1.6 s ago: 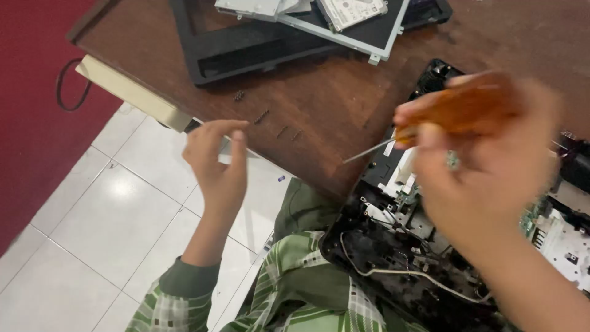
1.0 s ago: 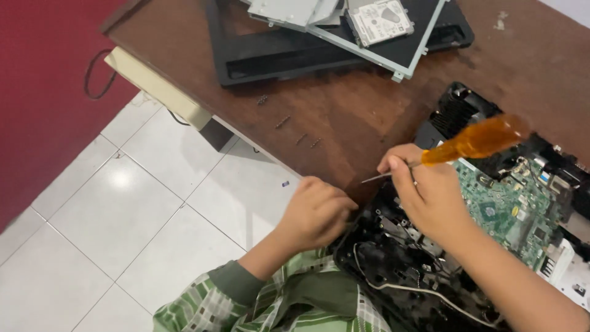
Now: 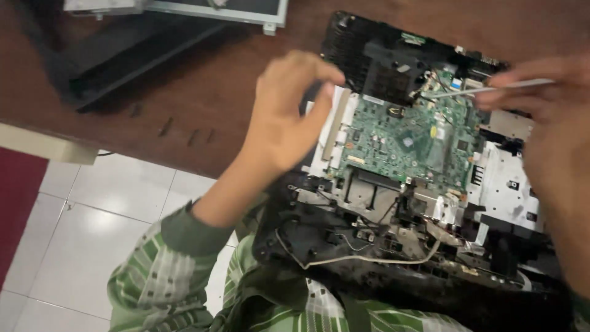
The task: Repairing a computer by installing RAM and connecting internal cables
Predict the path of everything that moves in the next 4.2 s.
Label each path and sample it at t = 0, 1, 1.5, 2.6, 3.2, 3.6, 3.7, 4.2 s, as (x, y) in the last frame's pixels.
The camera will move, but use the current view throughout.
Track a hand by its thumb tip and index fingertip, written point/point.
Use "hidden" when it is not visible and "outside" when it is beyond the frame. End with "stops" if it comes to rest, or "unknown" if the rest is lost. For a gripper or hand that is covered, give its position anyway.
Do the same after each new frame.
orange-handled screwdriver: (539, 82) (544, 36) (536, 45) (497, 14) (512, 43) (410, 25) (442, 23) (494, 19)
left hand: (322, 89)/(336, 90) (339, 111)/(345, 93) (336, 110)/(344, 97) (564, 19)/outside (546, 44)/(525, 35) (495, 10)/(470, 25) (499, 18)/(478, 30) (488, 29)/(501, 35)
right hand: (576, 98)/(531, 68) (461, 68)/(481, 69) (462, 67)/(473, 67) (457, 93)/(449, 95) (451, 88)/(441, 87) (414, 89)/(422, 87) (417, 93)/(421, 90) (425, 89)/(424, 91)

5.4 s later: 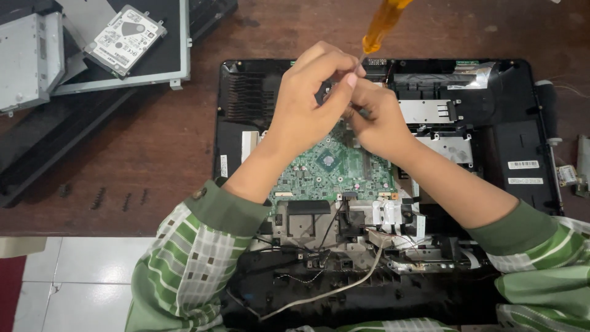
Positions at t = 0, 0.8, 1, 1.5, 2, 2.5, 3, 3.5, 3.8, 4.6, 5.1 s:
orange-handled screwdriver: (368, 50) (361, 48) (362, 51) (387, 63) (384, 56) (378, 55) (376, 54) (421, 48) outside outside (510, 4)
tiny black screw: hidden hidden hidden hidden hidden hidden hidden hidden (366, 78) (390, 67) hidden
left hand: (349, 76)/(358, 74) (355, 71)/(349, 81) (359, 75)/(344, 81) (359, 82)/(362, 82) (358, 80)/(361, 78) (357, 80)/(358, 80) (357, 80)/(350, 86) (344, 66)/(355, 76) (342, 68)/(355, 55) (375, 79)/(371, 78) (356, 69)/(353, 67)
right hand: (345, 107)/(340, 111) (346, 112)/(337, 106) (339, 114)/(341, 108) (356, 121)/(334, 110) (357, 118)/(339, 112) (353, 118)/(334, 109) (341, 115)/(330, 108) (349, 104)/(346, 103) (396, 61)/(389, 66) (440, 56)/(431, 54) (394, 71)/(385, 71)

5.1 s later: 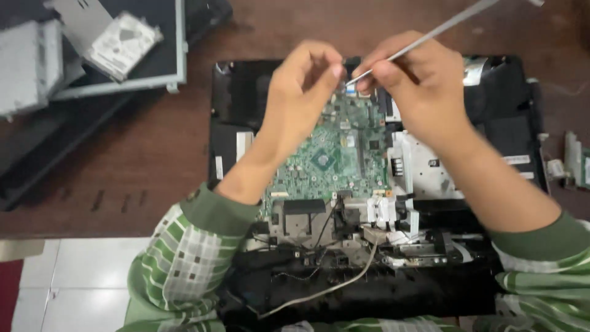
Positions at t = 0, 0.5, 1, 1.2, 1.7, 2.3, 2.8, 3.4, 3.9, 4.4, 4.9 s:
orange-handled screwdriver: (479, 6) (379, 52) (384, 41) (407, 40) (436, 41) (436, 40) (423, 38) (404, 23) (394, 41) (408, 75) (407, 79)
tiny black screw: hidden hidden hidden (376, 143) (374, 123) (365, 119) (366, 125) hidden hidden hidden hidden
left hand: (341, 70)/(338, 69) (326, 72)/(335, 71) (331, 80)/(340, 77) (339, 111)/(356, 103) (378, 140)/(373, 124) (368, 121)/(361, 121) (367, 127)/(362, 127) (369, 115)/(373, 109) (89, 224)/(103, 216) (94, 244)/(103, 263) (99, 251)/(115, 255)
right hand: (375, 71)/(368, 72) (376, 148)/(376, 156) (373, 142)/(368, 146) (381, 124)/(374, 130) (401, 93)/(393, 96) (395, 88)/(386, 92) (380, 88)/(375, 89) (363, 111)/(359, 109) (366, 101)/(363, 104) (406, 72)/(398, 74) (407, 74)/(399, 76)

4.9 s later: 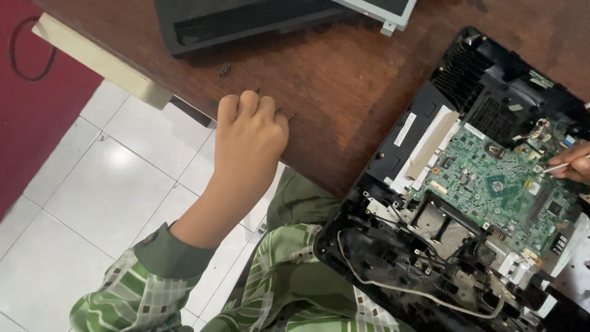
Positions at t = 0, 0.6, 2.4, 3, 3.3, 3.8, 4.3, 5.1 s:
orange-handled screwdriver: (570, 163) (571, 163) outside outside outside outside outside outside
left hand: (256, 126)/(266, 139) (255, 129)/(265, 139) (382, 193)/(398, 172) (556, 84)/(544, 74) (552, 97)/(524, 95) (524, 118)/(524, 98) (583, 98)/outside outside
right hand: (575, 159)/(562, 155) (579, 161)/(565, 156) outside outside outside (579, 116)/(577, 123) (570, 114)/(575, 122) (559, 132)/(556, 120)

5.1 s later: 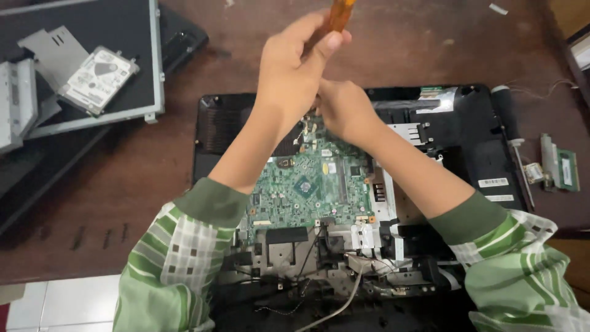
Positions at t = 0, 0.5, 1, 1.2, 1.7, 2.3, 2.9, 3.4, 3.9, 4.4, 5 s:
orange-handled screwdriver: (336, 28) (342, 42) (333, 49) (332, 49) (333, 42) (318, 41) (334, 37) (346, 32) (334, 38) (319, 42) (350, 49)
left hand: (334, 39)/(343, 20) (335, 59)/(346, 47) (330, 70)/(318, 76) (327, 76)/(317, 82) (325, 84)/(312, 89) (323, 87)/(307, 86) (323, 88)/(314, 87) (329, 85)/(325, 75) (325, 89)/(320, 81) (326, 89)/(312, 88) (331, 89)/(323, 87)
right hand: (327, 106)/(317, 100) (324, 103)/(317, 105) (314, 103)/(317, 95) (323, 102)/(328, 105) (315, 99)/(321, 103) (314, 95)/(323, 102) (315, 99)/(324, 100) (316, 99)/(316, 101) (326, 101)/(314, 104) (313, 100)/(323, 105) (317, 94)/(332, 108)

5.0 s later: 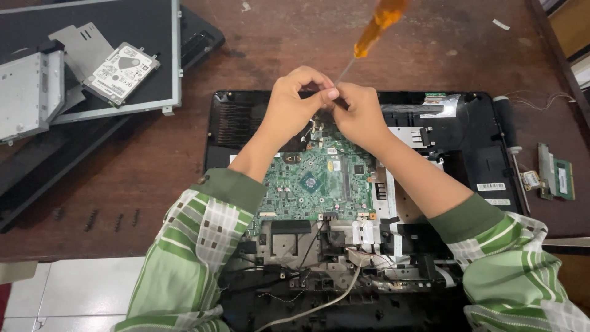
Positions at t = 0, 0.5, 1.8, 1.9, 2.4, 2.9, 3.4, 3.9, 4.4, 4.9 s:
orange-handled screwdriver: (359, 54) (355, 56) (359, 55) (357, 57) (359, 53) (376, 47) (412, 38) (419, 41) (433, 39) (427, 47)
left hand: (339, 91)/(332, 88) (336, 94)/(328, 89) (340, 94)/(333, 88) (340, 93)/(332, 87) (341, 93)/(332, 86) (334, 90)/(334, 82) (325, 110)/(327, 93) (330, 108)/(328, 92) (329, 104)/(335, 91) (332, 96)/(334, 90)
right hand: (325, 95)/(339, 109) (327, 99)/(336, 111) (337, 100)/(335, 107) (338, 100)/(336, 107) (339, 102)/(336, 106) (334, 101)/(332, 105) (338, 90)/(337, 94) (338, 87)/(338, 90) (346, 86)/(343, 88) (345, 88)/(344, 89)

